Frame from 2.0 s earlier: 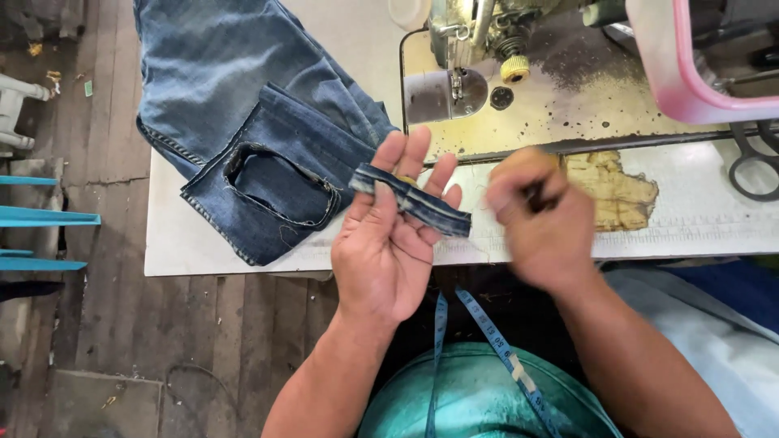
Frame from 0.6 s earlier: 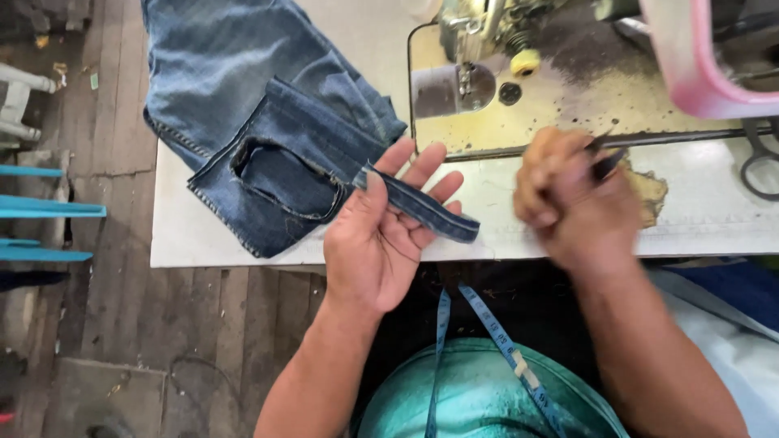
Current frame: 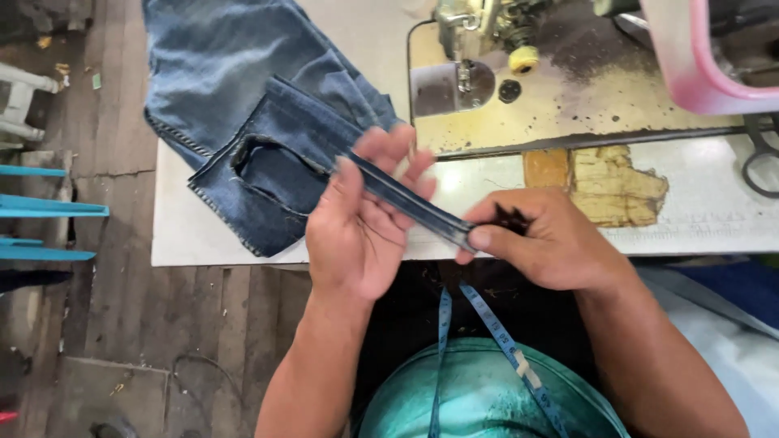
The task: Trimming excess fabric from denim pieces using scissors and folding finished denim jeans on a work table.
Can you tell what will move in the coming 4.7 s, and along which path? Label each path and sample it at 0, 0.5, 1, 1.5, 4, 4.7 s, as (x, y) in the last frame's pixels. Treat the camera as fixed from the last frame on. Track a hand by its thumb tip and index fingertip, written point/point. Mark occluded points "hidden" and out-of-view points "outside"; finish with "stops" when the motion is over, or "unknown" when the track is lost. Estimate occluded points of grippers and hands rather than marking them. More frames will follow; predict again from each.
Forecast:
narrow denim hem strip: (407, 202) (463, 221) (473, 239) (254, 160) (351, 44) (351, 44)
blue DG jeans with tags: hidden hidden (157, 212) (157, 212) (157, 212) (140, 220)
small black thread snips: (509, 220) (551, 223) (486, 266) (320, 119) hidden hidden
left hand: (346, 165)/(386, 140) (382, 237)/(399, 219) (434, 330)/(427, 246) (216, 176)/(221, 169) (210, 220)/(221, 240) (177, 217)/(185, 223)
right hand: (465, 239)/(455, 245) (523, 254)/(514, 237) (442, 307)/(436, 300) (295, 157)/(290, 131) unknown

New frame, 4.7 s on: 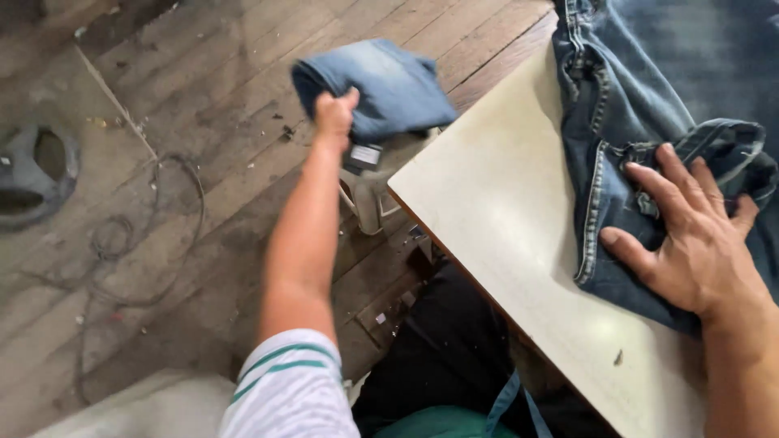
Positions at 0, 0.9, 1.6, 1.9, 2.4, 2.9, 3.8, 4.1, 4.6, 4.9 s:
faded blue jeans with cut legs: (676, 116) (718, 221) outside outside outside outside stops
blue DG jeans with tags: (375, 91) (417, 109) (223, 195) (268, 221) (289, 194) hidden outside (717, 276) (710, 230) outside
left hand: (357, 92)/(351, 99) (183, 13)/outside (143, 191)/(124, 223) (193, 203)/(176, 211) (221, 183)/(213, 168) (425, 174)/(402, 77) (588, 211)/(636, 186) (634, 153)/(648, 146) (678, 30)/outside (552, 295)/(612, 244)
right hand: (605, 236)/(632, 168) (595, 406)/(612, 355) (636, 208)/(720, 94) (680, 174)/(662, 171) (611, 146)/(649, 91) outside (558, 376)/(600, 330) (574, 404)/(620, 344) (579, 353)/(639, 293) (595, 370)/(653, 311)

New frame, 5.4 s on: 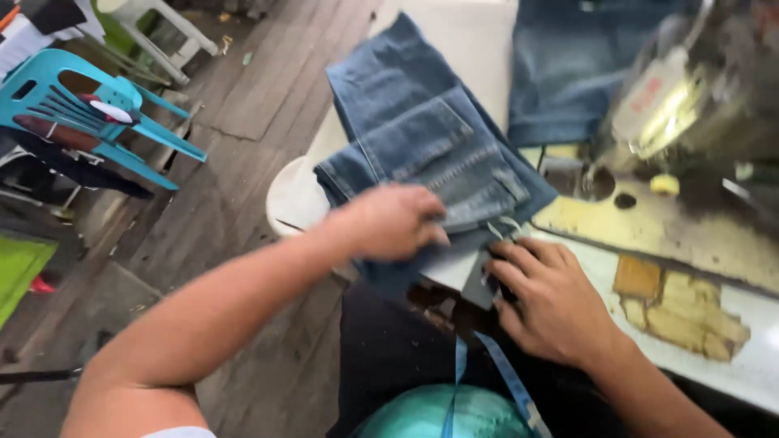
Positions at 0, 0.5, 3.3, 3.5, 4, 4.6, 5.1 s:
blue DG jeans with tags: (426, 152) (429, 174) (439, 208) (394, 179) (437, 85) (395, 105) (395, 105)
cut-off denim leg cuff: hidden hidden (435, 115) (426, 17) (347, 57) (408, 133) (506, 180)
folded cut-off denim leg cuff: hidden hidden hidden hidden hidden (411, 170) (463, 162)
left hand: (438, 230)/(442, 216) (389, 140)/(412, 141) (419, 97)/(411, 89) outside outside (402, 82)/(377, 89) (490, 249)/(497, 220)
right hand: (494, 305)/(486, 265) (554, 257)/(533, 248) (359, 365)/(320, 368) (324, 269)/(280, 294) (358, 133)/(352, 112) (661, 334)/(647, 295) (535, 254)/(502, 218)

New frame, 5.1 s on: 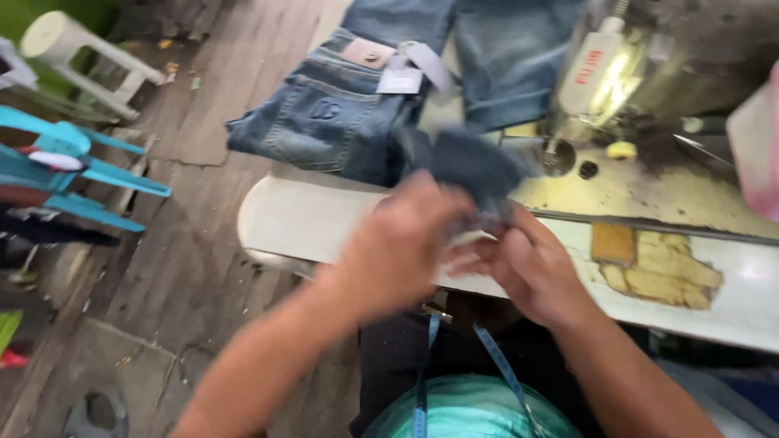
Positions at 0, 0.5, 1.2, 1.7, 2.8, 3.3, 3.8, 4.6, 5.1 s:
small black thread snips: hidden hidden hidden hidden hidden hidden (727, 251) (627, 266) (538, 280)
cut-off denim leg cuff: (469, 170) (505, 190) (508, 261) (481, 276) (483, 279) (496, 298) (503, 291) (515, 282) (502, 298)
folded cut-off denim leg cuff: (424, 158) (436, 215) stops
left hand: (466, 243)/(467, 212) (447, 213)/(448, 220) (454, 238)/(450, 225) (473, 235)/(484, 225) (462, 264)/(455, 268) (472, 283)/(472, 281) (474, 284)/(475, 278) (502, 283)/(506, 283) (493, 299)/(500, 303)
right hand: (511, 241)/(472, 208) (540, 203)/(550, 172) (560, 206)/(547, 236) (494, 246)/(485, 246) (764, 254)/outside unknown

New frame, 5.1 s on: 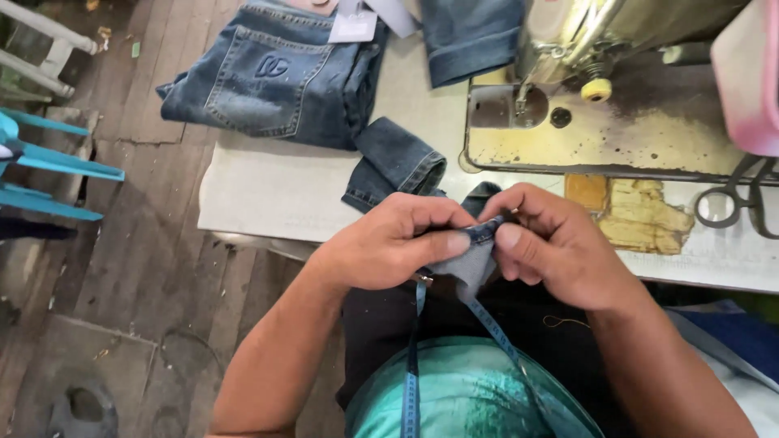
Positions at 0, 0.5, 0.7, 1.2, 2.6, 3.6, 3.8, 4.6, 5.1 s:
small black thread snips: (511, 221) (530, 197) (489, 222) (491, 211) (495, 211) (488, 210) (485, 212) (474, 208) (465, 193)
cut-off denim leg cuff: (475, 243) (462, 227) (451, 225) (452, 223) (454, 231) (453, 222) (451, 224) (446, 218) (436, 198)
left hand: (465, 245)/(472, 249) (457, 216)/(462, 215) (458, 209)/(462, 211) (460, 209)/(470, 212) (456, 213)/(471, 212) (459, 213)/(469, 212) (461, 213)/(470, 210) (445, 208)/(451, 202) (437, 197)/(446, 194)
right hand: (499, 234)/(487, 226) (520, 207)/(501, 192) (486, 229)/(475, 241) (482, 218)/(476, 246) (489, 217)/(477, 236) (476, 213)/(472, 248) (474, 216)/(468, 244) (468, 211)/(458, 233) (457, 198)/(452, 226)

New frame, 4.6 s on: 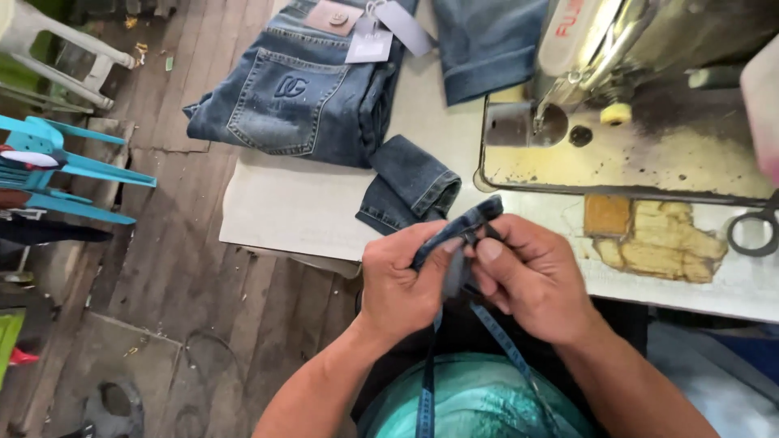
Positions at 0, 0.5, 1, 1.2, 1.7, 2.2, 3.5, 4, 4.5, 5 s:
small black thread snips: (489, 234) (480, 218) (502, 213) (507, 214) (494, 220) (485, 216) (487, 214) (489, 226) (484, 233) (492, 227)
cut-off denim leg cuff: (460, 243) (451, 223) (474, 220) (479, 231) (463, 223) (451, 222) (465, 210) (460, 227) (465, 226) (467, 225)
left hand: (460, 233)/(466, 228) (452, 223)/(461, 220) (461, 229)/(471, 231) (457, 227)/(469, 228) (457, 223)/(468, 215) (437, 221)/(454, 200) (451, 221)/(470, 215) (463, 241)/(468, 232) (469, 233)/(484, 235) (469, 228)/(484, 226)
right hand: (483, 236)/(473, 258) (472, 223)/(467, 251) (495, 225)/(484, 239) (497, 226)/(492, 246) (484, 228)/(478, 244) (473, 225)/(473, 246) (479, 217)/(476, 248) (485, 239)/(481, 260) (493, 236)/(480, 257) (486, 231)/(476, 250)

